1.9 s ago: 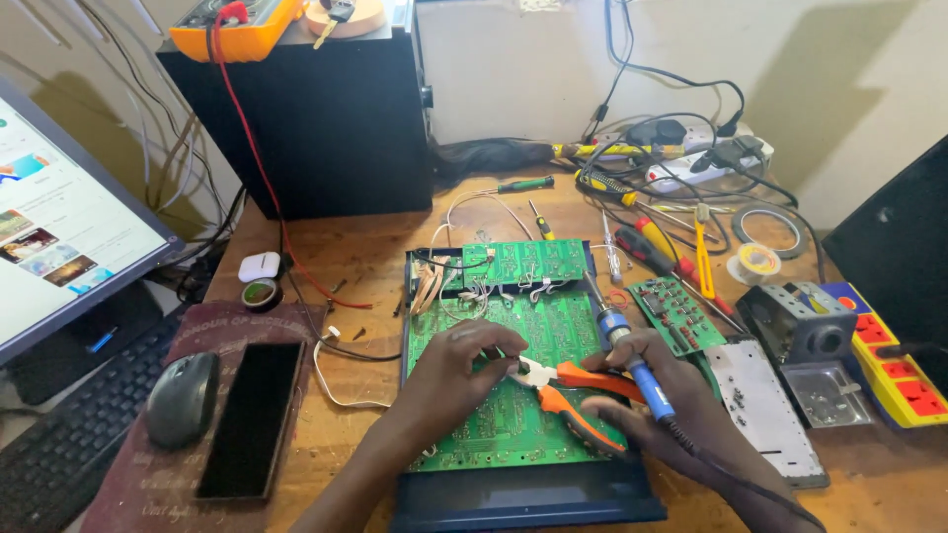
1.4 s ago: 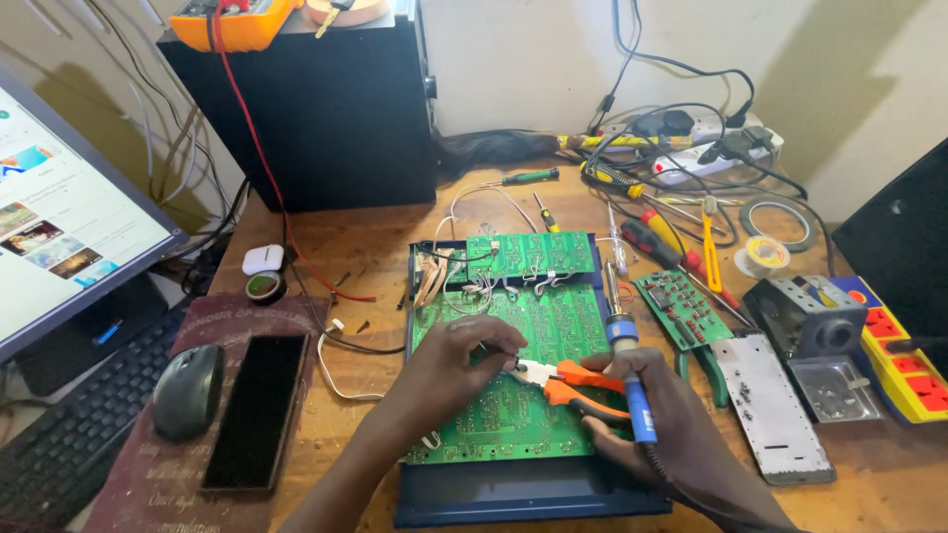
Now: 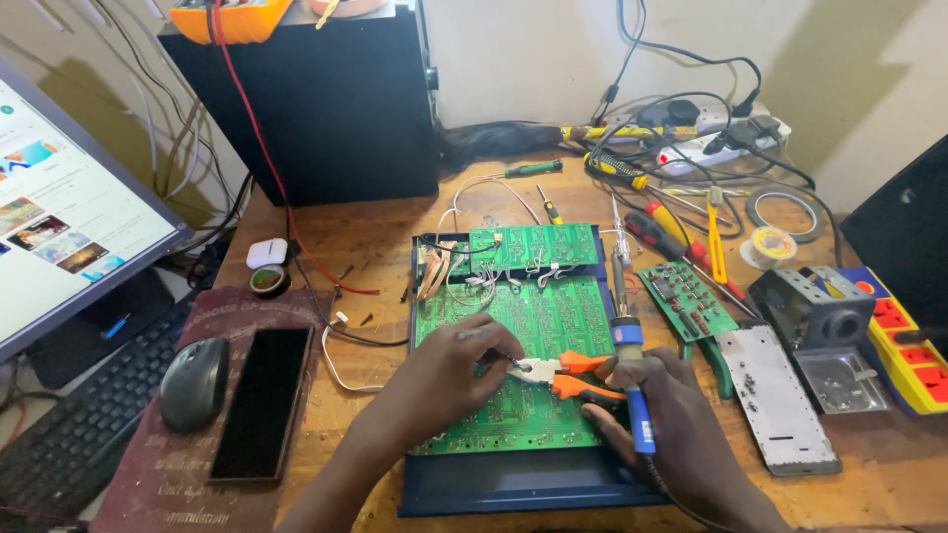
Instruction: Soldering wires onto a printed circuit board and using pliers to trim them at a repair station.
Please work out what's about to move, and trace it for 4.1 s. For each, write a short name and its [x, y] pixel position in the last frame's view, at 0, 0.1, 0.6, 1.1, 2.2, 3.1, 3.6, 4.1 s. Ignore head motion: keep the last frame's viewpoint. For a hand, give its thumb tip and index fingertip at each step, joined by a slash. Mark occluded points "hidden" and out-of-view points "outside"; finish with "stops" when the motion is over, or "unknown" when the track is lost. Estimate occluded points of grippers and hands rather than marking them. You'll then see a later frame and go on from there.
blue soldering iron: [633, 372] [631, 373] [628, 347] [627, 339] [627, 336] [737, 329] [743, 303] [774, 304]
left hand: [511, 363]/[519, 360] [510, 366]/[520, 362] [512, 372]/[525, 371] [505, 377]/[526, 378] [513, 368]/[527, 339] [520, 375]/[529, 317] [646, 310]/[647, 308] [639, 329]/[645, 318]
right hand: [586, 411]/[616, 382] [591, 416]/[615, 385] [585, 398]/[616, 369] [580, 395]/[609, 359] [575, 383]/[612, 353] [698, 353]/[725, 335] [698, 318]/[723, 311] [728, 314]/[757, 311]

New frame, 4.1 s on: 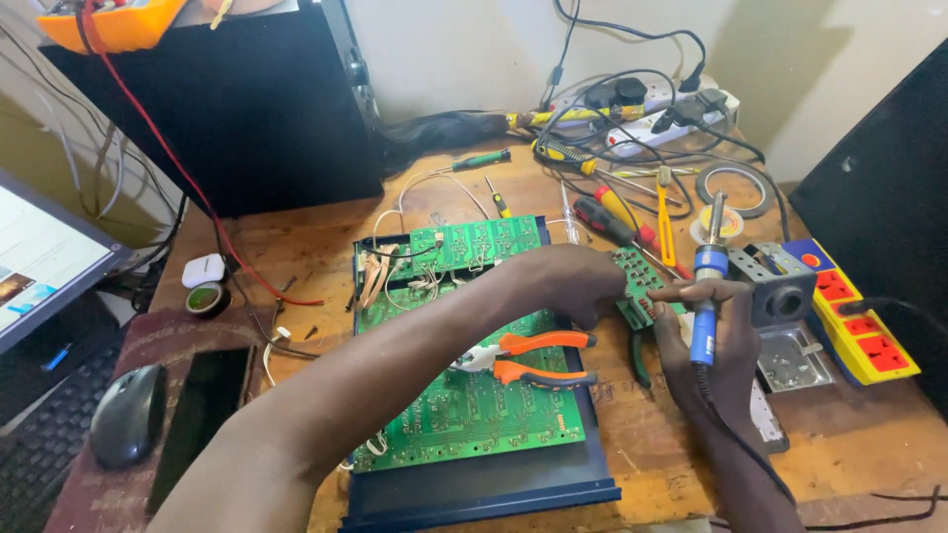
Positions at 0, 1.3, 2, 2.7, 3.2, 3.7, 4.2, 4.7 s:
blue soldering iron: [707, 292] [650, 290] [611, 270] [573, 331] [579, 382] [570, 385] stops
short thin wire piece: hidden [566, 308] [534, 316] [463, 349] [424, 367] stops
left hand: [585, 322]/[592, 310] [535, 314]/[545, 316] [515, 337]/[524, 313] [396, 344]/[415, 342] [420, 359]/[414, 332] stops
right hand: [664, 304]/[690, 300] [591, 317]/[641, 308] [568, 310]/[612, 273] [583, 334]/[553, 332] [573, 373]/[567, 371] [562, 371]/[558, 374] [565, 366]/[555, 371] [566, 361]/[557, 373]

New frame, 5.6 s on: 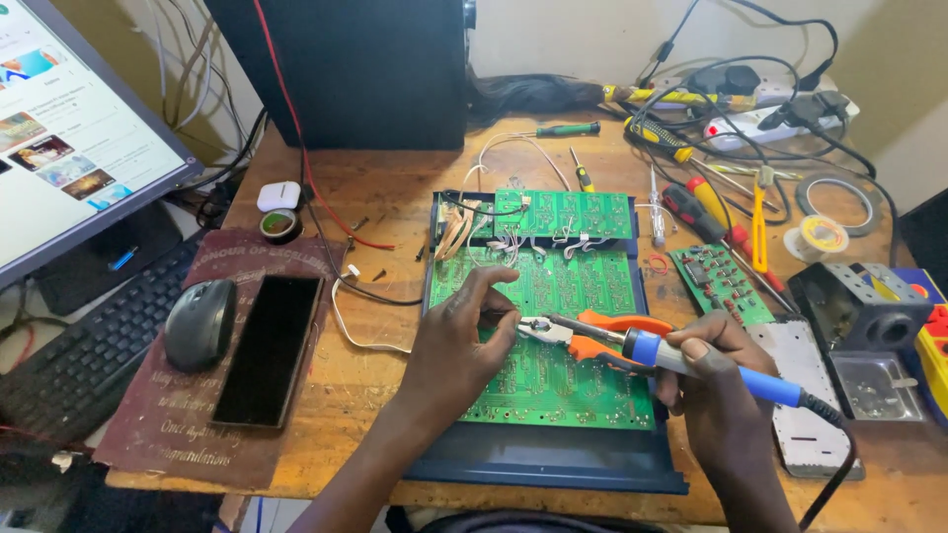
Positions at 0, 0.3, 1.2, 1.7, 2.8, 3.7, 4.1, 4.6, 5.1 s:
blue soldering iron: [684, 361] [682, 363] [683, 357] [679, 358] [687, 357] [701, 355] stops
right hand: [688, 346]/[671, 350] [683, 345]/[666, 353] [687, 338]/[671, 353] [682, 337]/[668, 350] [694, 337]/[679, 353] [710, 336]/[692, 346] stops

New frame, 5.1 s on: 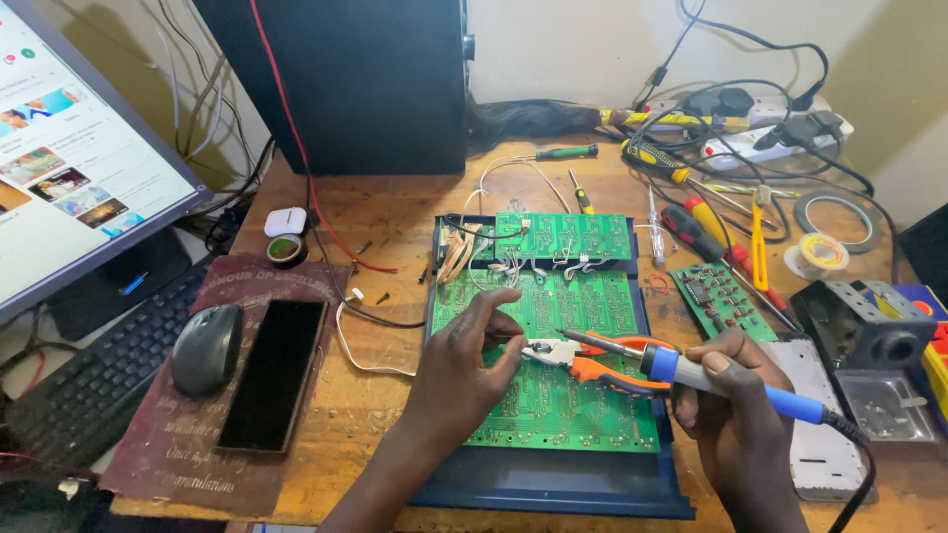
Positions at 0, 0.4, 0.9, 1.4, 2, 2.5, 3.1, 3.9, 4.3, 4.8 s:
blue soldering iron: [704, 378] [711, 378] [776, 350] [800, 337] [832, 336] [845, 334] [843, 333] [857, 337] [853, 337] [866, 336]
small green circuit board: [721, 303] [721, 303] [721, 303] [721, 303] [745, 304] [769, 296] [773, 307] stops
left hand: [521, 342]/[520, 298] [523, 338]/[518, 292] [536, 323]/[533, 284] [656, 326]/[674, 324] [674, 310]/[683, 315] [682, 316]/[704, 326] [684, 325]/[714, 363] [680, 343]/[684, 341] [679, 343]/[680, 341] [697, 354]/[698, 351]
right hand: [712, 357]/[693, 368] [718, 358]/[699, 365] [794, 343]/[773, 327] [771, 333]/[793, 310] [775, 338]/[827, 311] [774, 346]/[846, 305] [776, 371]/[848, 309] [787, 366]/[863, 313] [778, 363]/[861, 315] [792, 357]/[872, 311]

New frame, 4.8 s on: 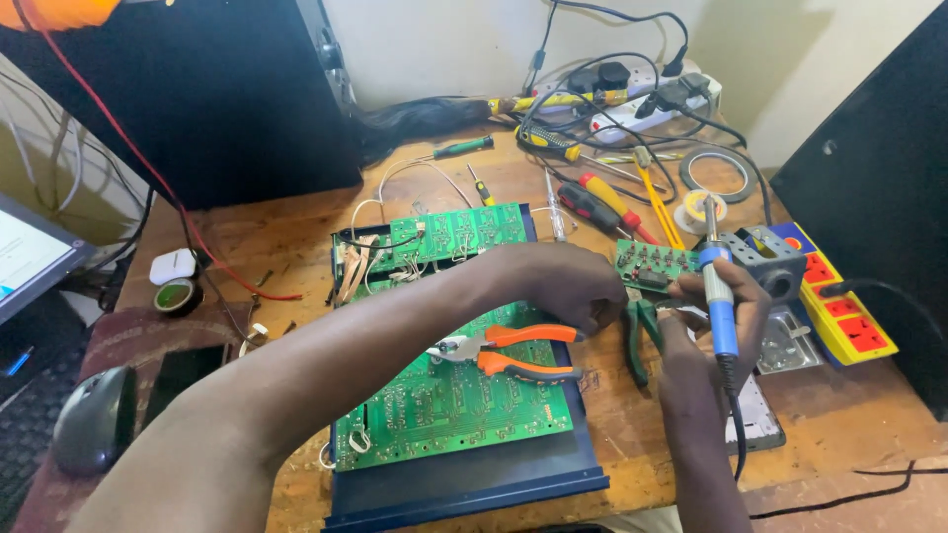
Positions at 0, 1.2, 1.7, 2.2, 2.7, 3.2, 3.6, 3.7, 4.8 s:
blue soldering iron: [717, 287] [677, 287] [603, 286] [519, 292] [497, 333] [490, 316] [501, 325] [532, 354] [535, 381]
orange-handled pliers: [499, 351] [499, 351] [499, 351] [499, 351] [482, 354] [472, 342] [460, 340] stops
short thin wire piece: hidden [596, 306] [527, 320] [453, 335] [389, 343] [398, 347] stops
left hand: [590, 329]/[592, 325] [578, 320]/[575, 315] [512, 332]/[512, 332] [433, 342]/[432, 346] [379, 347]/[374, 351] [388, 356]/[383, 356] stops
right hand: [663, 317]/[717, 263] [612, 321]/[676, 268] [548, 330]/[599, 267] [479, 336]/[513, 276] [480, 380]/[481, 331] [480, 363]/[471, 312] [477, 363]/[486, 321] [516, 358]/[516, 345] [523, 376]/[522, 375]

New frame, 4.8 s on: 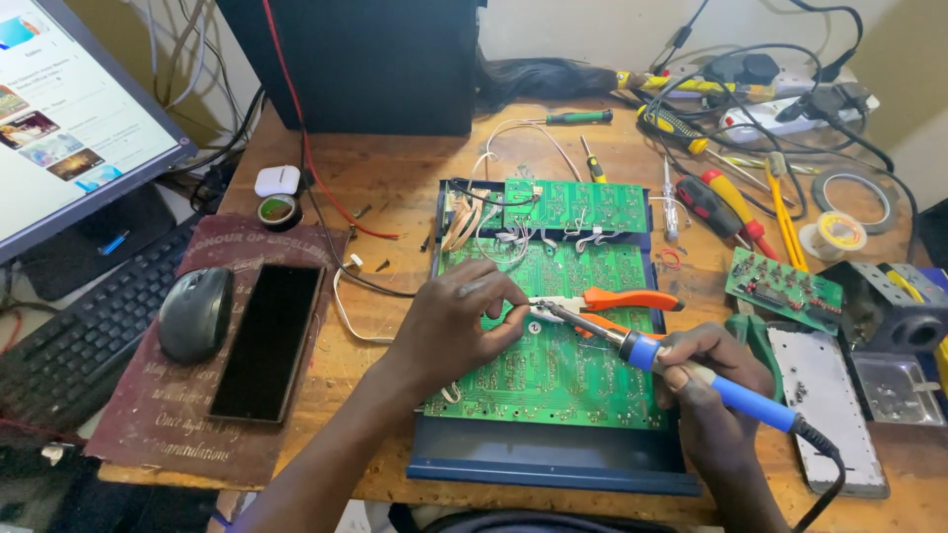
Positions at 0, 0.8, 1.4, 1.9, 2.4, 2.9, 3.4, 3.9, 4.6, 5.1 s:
blue soldering iron: [681, 372] [686, 371] [680, 373] [686, 372] [687, 370] [691, 370] [700, 364] [689, 371] [698, 368] [700, 369]
right hand: [669, 364]/[664, 363] [677, 361]/[669, 362] [668, 368]/[664, 365] [675, 365]/[667, 365] [676, 364]/[670, 362] [682, 362]/[674, 360] [693, 362]/[684, 354] [676, 362]/[674, 358] [692, 366]/[683, 358] [689, 364]/[684, 358]

